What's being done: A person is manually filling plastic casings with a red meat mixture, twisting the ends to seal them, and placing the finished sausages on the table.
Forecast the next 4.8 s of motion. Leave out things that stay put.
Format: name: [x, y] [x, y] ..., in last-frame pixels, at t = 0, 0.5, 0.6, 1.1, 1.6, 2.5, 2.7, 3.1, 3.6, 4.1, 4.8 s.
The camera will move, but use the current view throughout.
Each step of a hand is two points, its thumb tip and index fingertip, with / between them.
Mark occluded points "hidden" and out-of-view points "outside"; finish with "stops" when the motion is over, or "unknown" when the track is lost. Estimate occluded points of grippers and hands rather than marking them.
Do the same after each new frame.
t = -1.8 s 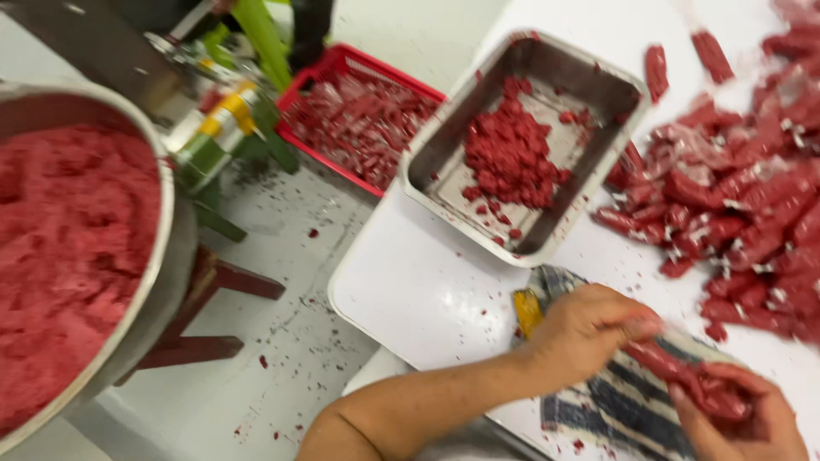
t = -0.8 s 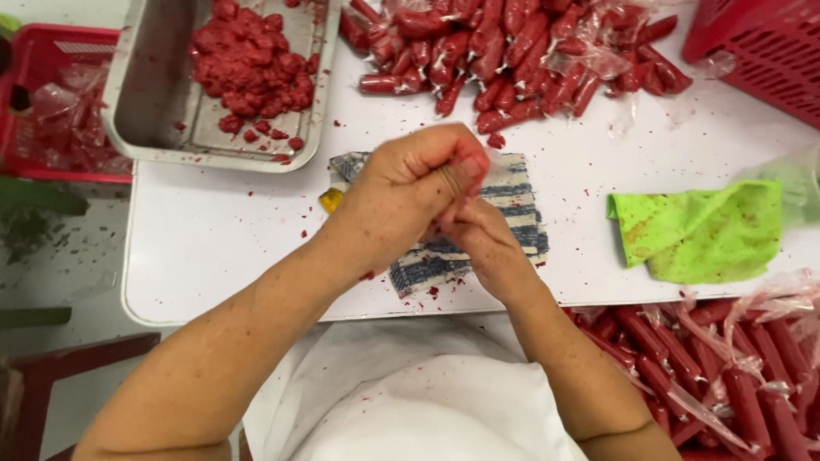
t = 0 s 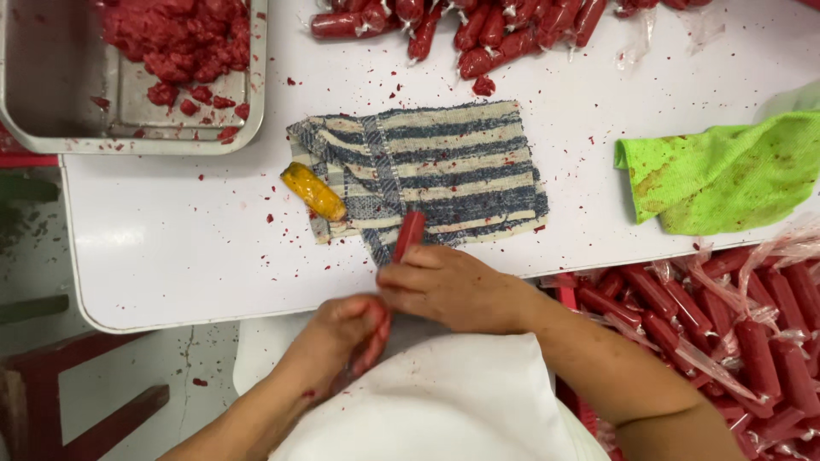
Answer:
red sausage in plastic casing: [405, 246] [382, 294] [369, 238] [406, 235] [419, 233] [613, 129] hidden hidden hidden hidden hidden
red sausage in plastic casing: hidden hidden hidden hidden hidden hidden hidden outside [484, 120] [465, 190] [414, 217]
left hand: [382, 316]/[380, 344] [396, 277]/[409, 275] [413, 258]/[422, 273] [409, 230]/[404, 250] [440, 256]/[419, 231] [472, 67]/[486, 39] [536, 36]/outside outside [554, 41]/[555, 47] [539, 112]/[530, 140] [368, 287]/[390, 291]
right hand: [406, 307]/[386, 305] [415, 262]/[411, 263] [413, 236]/[408, 238] [426, 248]/[416, 254] [428, 233]/[419, 223] [621, 63]/[578, 106] outside [667, 86]/[666, 49] [491, 122]/[474, 108] [474, 187]/[456, 195] [390, 278]/[379, 268]

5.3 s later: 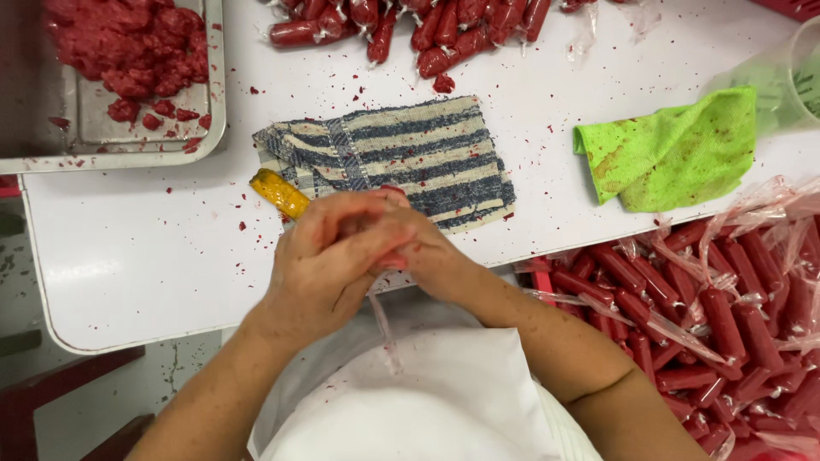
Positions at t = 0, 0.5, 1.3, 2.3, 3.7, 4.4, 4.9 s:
red sausage in plastic casing: [372, 220] [386, 208] [365, 207] [357, 207] [382, 232] [415, 235] hidden
left hand: [383, 249]/[395, 231] [341, 320]/[328, 263] [308, 302]/[325, 265] [393, 260]/[404, 282] [374, 240]/[366, 234] [345, 141]/[351, 142] [441, 83]/[429, 60]
right hand: [406, 256]/[346, 255] [355, 289]/[351, 292] [354, 259]/[364, 258] [392, 231]/[387, 234] [371, 233]/[376, 212] [415, 192]/[395, 220] [685, 105]/[666, 95]

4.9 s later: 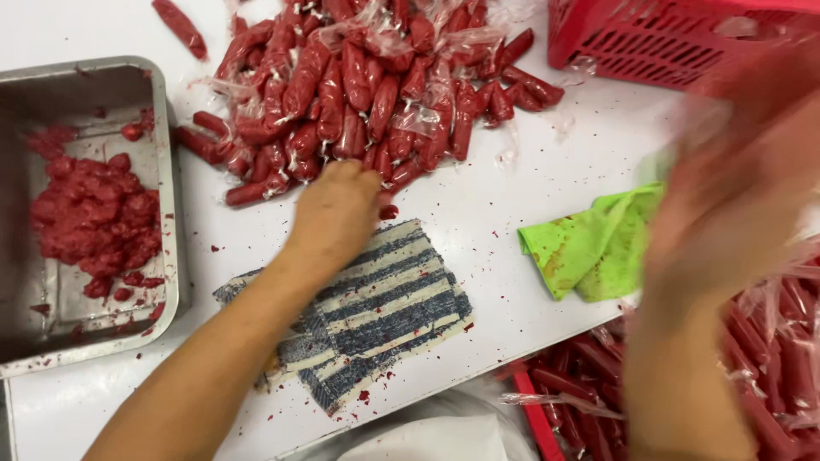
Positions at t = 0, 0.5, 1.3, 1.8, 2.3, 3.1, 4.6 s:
red sausage in plastic casing: [400, 178] [380, 236] [406, 261] [414, 274] [383, 341] [331, 383] outside
small lump of red meat: [388, 211] [377, 251] [356, 329] [341, 325] hidden hidden hidden
left hand: [387, 211]/[374, 193] [381, 259]/[369, 260] [357, 325]/[337, 291] [346, 337]/[347, 326] [138, 265]/[129, 240] [352, 390]/[341, 396] outside
right hand: [606, 204]/[588, 196] [422, 284]/[393, 271] [457, 236]/[452, 213] [461, 249]/[446, 229] [432, 269]/[434, 302] [358, 370]/[349, 365] [275, 381]/[246, 309]

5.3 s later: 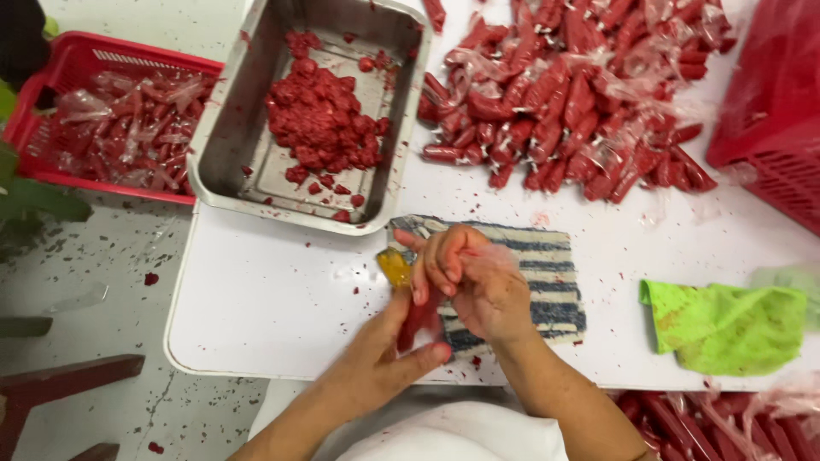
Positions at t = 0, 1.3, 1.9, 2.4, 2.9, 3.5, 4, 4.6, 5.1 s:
red sausage in plastic casing: [418, 314] [476, 315] [448, 319] [455, 319] [463, 319] [504, 314] [507, 323] [500, 284] [477, 353]
left hand: [433, 338]/[420, 333] [491, 326]/[497, 321] [411, 373]/[424, 398] unknown
right hand: [448, 273]/[451, 290] [486, 320]/[462, 338] [431, 366]/[427, 361] [539, 444]/[517, 440] [501, 334]/[499, 341] [533, 323]/[512, 332] [518, 330]/[502, 330] [486, 291]/[514, 265] [479, 319]/[470, 337]

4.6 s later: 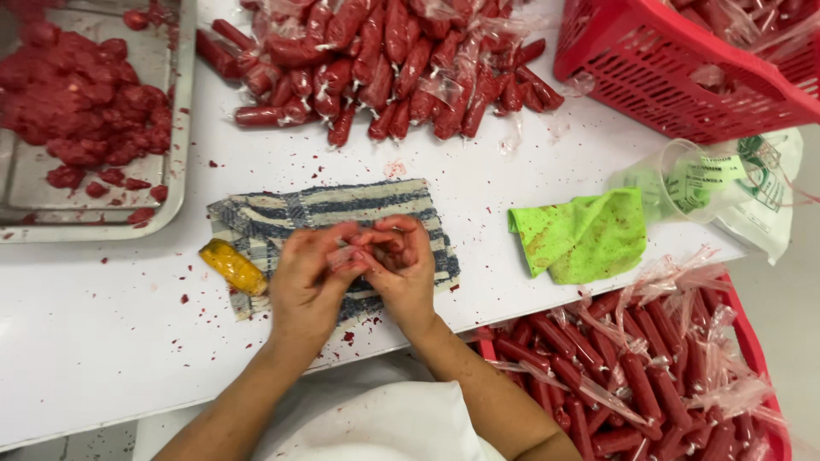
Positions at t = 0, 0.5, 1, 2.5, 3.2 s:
red sausage in plastic casing: [363, 254] [347, 334] hidden hidden hidden
red sausage in plastic casing: hidden hidden hidden [368, 211] [349, 267]
left hand: [358, 271]/[347, 239] [324, 253]/[333, 262] [371, 235]/[379, 202] [378, 136]/[397, 191] [367, 164]/[386, 193]
right hand: [351, 264]/[377, 230] [337, 298]/[335, 319] unknown

